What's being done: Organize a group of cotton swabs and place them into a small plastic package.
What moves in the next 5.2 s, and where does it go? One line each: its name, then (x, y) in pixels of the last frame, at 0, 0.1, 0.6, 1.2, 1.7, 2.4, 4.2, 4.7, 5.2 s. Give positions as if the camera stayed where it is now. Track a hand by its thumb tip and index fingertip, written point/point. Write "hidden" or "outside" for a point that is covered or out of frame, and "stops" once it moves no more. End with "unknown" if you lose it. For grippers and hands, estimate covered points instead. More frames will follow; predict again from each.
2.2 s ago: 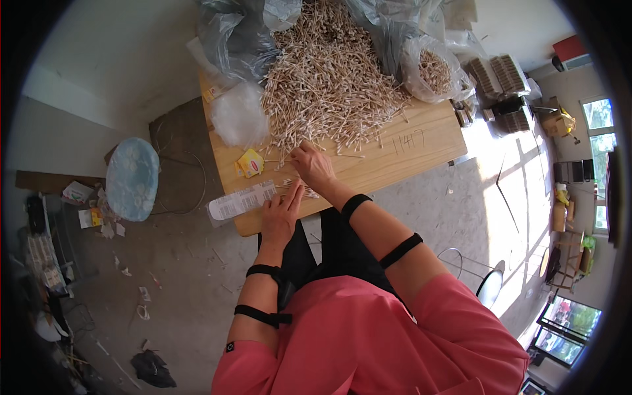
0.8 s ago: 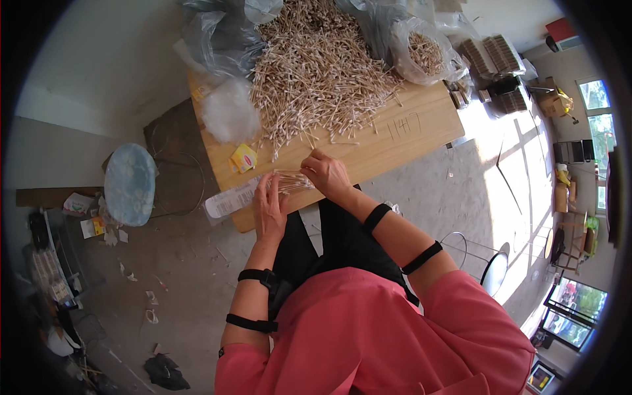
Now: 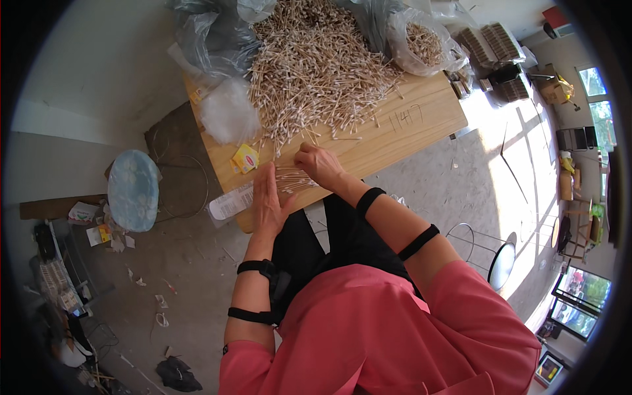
left hand: (293, 193)/(270, 163) (294, 192)/(272, 163) (290, 195)/(280, 166) (288, 204)/(283, 178) (296, 197)/(281, 169) (292, 186)/(289, 162) unknown
right hand: (300, 163)/(300, 162) (301, 166)/(299, 164) (299, 169)/(300, 168) (297, 158)/(294, 152) (298, 161)/(297, 157) (319, 187)/(319, 184) (318, 183)/(312, 176) (311, 181)/(306, 174) (309, 160)/(305, 154)

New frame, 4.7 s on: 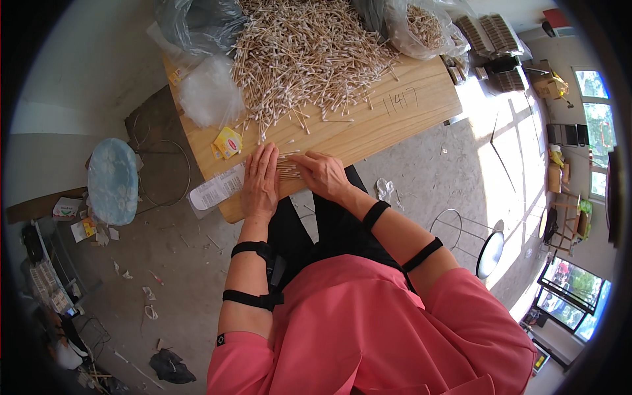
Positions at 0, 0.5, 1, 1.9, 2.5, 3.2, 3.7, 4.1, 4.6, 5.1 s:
left hand: (277, 170)/(276, 146) (276, 170)/(275, 146) (286, 176)/(264, 145) (290, 178)/(265, 142) (274, 161)/(251, 142) (267, 156)/(250, 138) (267, 169)/(242, 148) (299, 195)/(279, 157) unknown
right hand: (299, 166)/(293, 158) (297, 143)/(293, 136) (294, 159)/(298, 156) (300, 156)/(302, 150) (295, 151)/(288, 141) (295, 149)/(284, 139) (305, 148)/(300, 130) (301, 172)/(292, 145) (297, 160)/(291, 145) (299, 155)/(291, 140)

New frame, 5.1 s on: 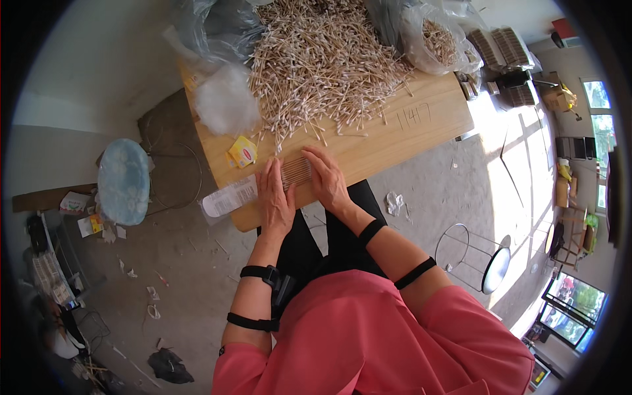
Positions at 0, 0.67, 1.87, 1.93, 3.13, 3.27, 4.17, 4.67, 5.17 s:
bunch of cotton swabs: (294, 171) (269, 180) (264, 182) (262, 183) (235, 196) (238, 193) (227, 198) stops
yellow label card: (244, 151) (244, 151) (244, 151) (244, 151) (244, 151) (244, 151) (249, 145) (255, 143) (254, 214)
left hand: (293, 184)/(278, 157) (265, 183)/(246, 164) (250, 197)/(236, 193) (246, 194)/(236, 194) (202, 212)/(203, 215) (214, 195)/(220, 194) (207, 221)/(209, 215) (198, 232)/(189, 226) (246, 215)/(247, 213)
right hand: (312, 167)/(305, 152) (283, 171)/(272, 158) (281, 190)/(270, 164) (279, 190)/(268, 165) (248, 197)/(238, 174) (255, 190)/(243, 166) (252, 149)/(257, 137) (258, 134)/(263, 130) (260, 206)/(263, 203)

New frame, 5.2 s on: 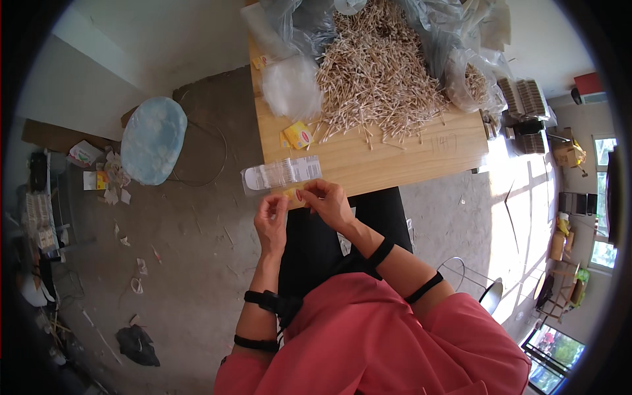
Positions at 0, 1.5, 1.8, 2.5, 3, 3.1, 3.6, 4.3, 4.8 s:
yellow label card: (293, 197) (277, 174) (277, 175) (274, 176) (271, 174) (271, 175) stops
left hand: (284, 196)/(283, 196) (254, 171)/(260, 176) stops
right hand: (301, 190)/(302, 189) (294, 166)/(294, 159) (287, 170)/(281, 156) (299, 158)/(296, 153) (294, 160)/(294, 153) (295, 160)/(294, 152) (294, 157)/(290, 147) (294, 167)/(291, 153) (294, 167)/(292, 155)

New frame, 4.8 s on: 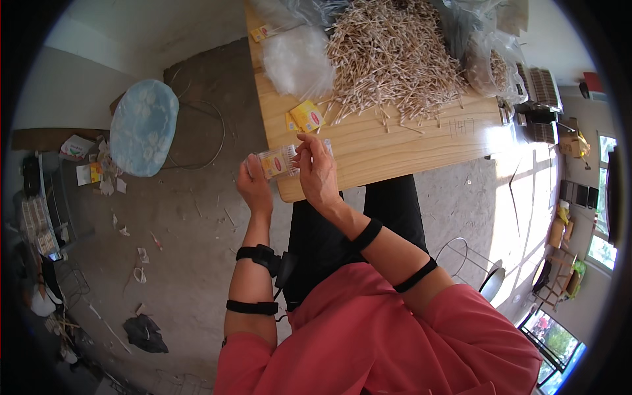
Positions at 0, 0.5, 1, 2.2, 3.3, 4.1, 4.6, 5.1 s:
left hand: (255, 156)/(261, 161) (342, 179)/(342, 171) (370, 137)/(365, 135) (359, 170)/(362, 166) (361, 165)/(361, 138) (359, 171)/(360, 164) (361, 168)/(364, 156) (366, 171)/(368, 148)
right hand: (305, 151)/(302, 138) (415, 137)/(417, 131) (407, 140)/(409, 139) (384, 141)/(386, 133) (381, 134)/(382, 130) (376, 149)/(377, 145) (377, 148)/(378, 144) (383, 128)/(386, 129)

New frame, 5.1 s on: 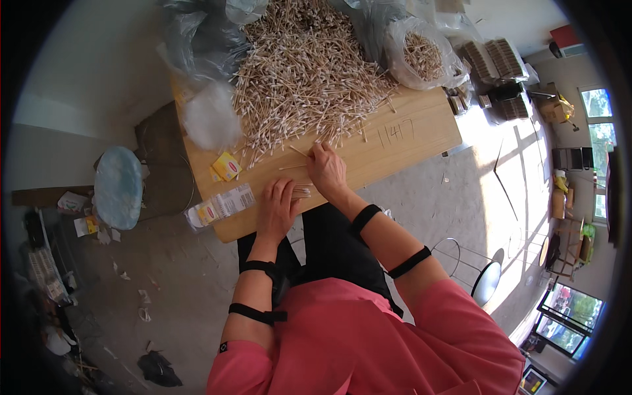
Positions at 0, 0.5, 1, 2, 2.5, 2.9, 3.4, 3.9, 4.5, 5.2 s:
right hand: (309, 155)/(314, 155) (328, 146)/(337, 149) (314, 174)/(318, 170) (321, 144)/(316, 140) (333, 135)/(329, 129) (324, 147)/(322, 140) (320, 147)/(323, 143) (318, 163)/(318, 158) (315, 158)/(313, 153) (322, 163)/(324, 154)

